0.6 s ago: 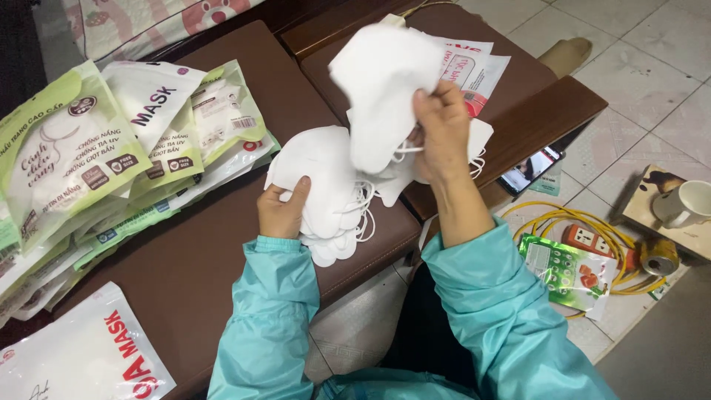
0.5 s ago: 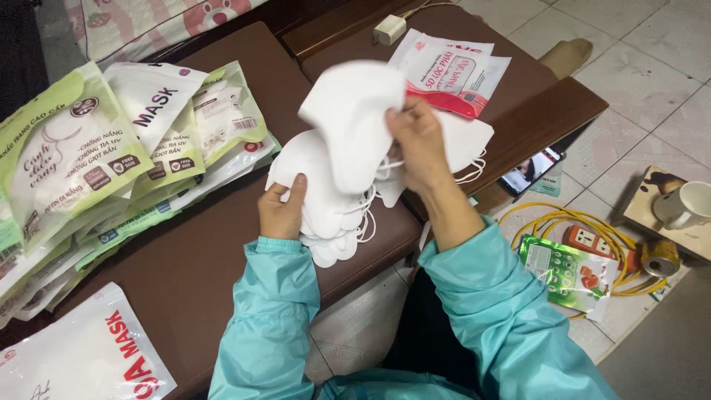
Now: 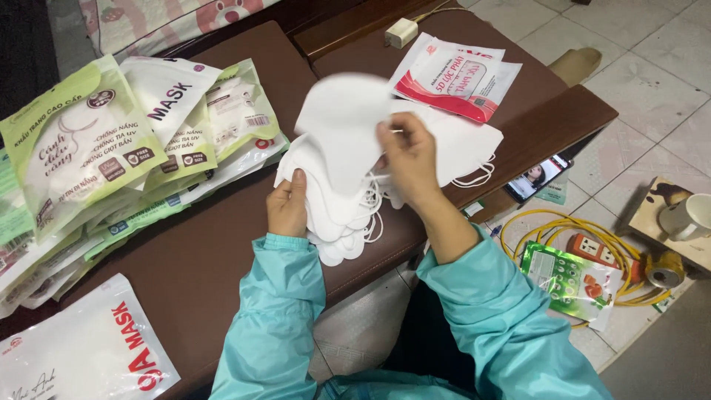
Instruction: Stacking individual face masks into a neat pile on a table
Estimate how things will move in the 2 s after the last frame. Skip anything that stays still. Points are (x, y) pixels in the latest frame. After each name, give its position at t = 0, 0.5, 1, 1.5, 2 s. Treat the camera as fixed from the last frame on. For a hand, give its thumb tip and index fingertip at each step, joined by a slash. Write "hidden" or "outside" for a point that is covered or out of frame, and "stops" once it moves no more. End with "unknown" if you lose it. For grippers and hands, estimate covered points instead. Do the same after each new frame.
white face mask: (345, 128) (329, 170) (314, 164) (312, 164) (324, 169)
stack of white face masks: (328, 206) (328, 198) (327, 187) stops
white face mask: (401, 182) (401, 182) (401, 182) (401, 182) (386, 164)
left hand: (299, 166)/(312, 176) (310, 170)/(308, 172) (294, 175)/(289, 162) (290, 175)/(289, 163) (305, 176)/(306, 167)
right hand: (380, 128)/(380, 125) (349, 160)/(353, 143) (383, 176)/(385, 132) (384, 193)/(371, 148) (390, 171)/(380, 150)

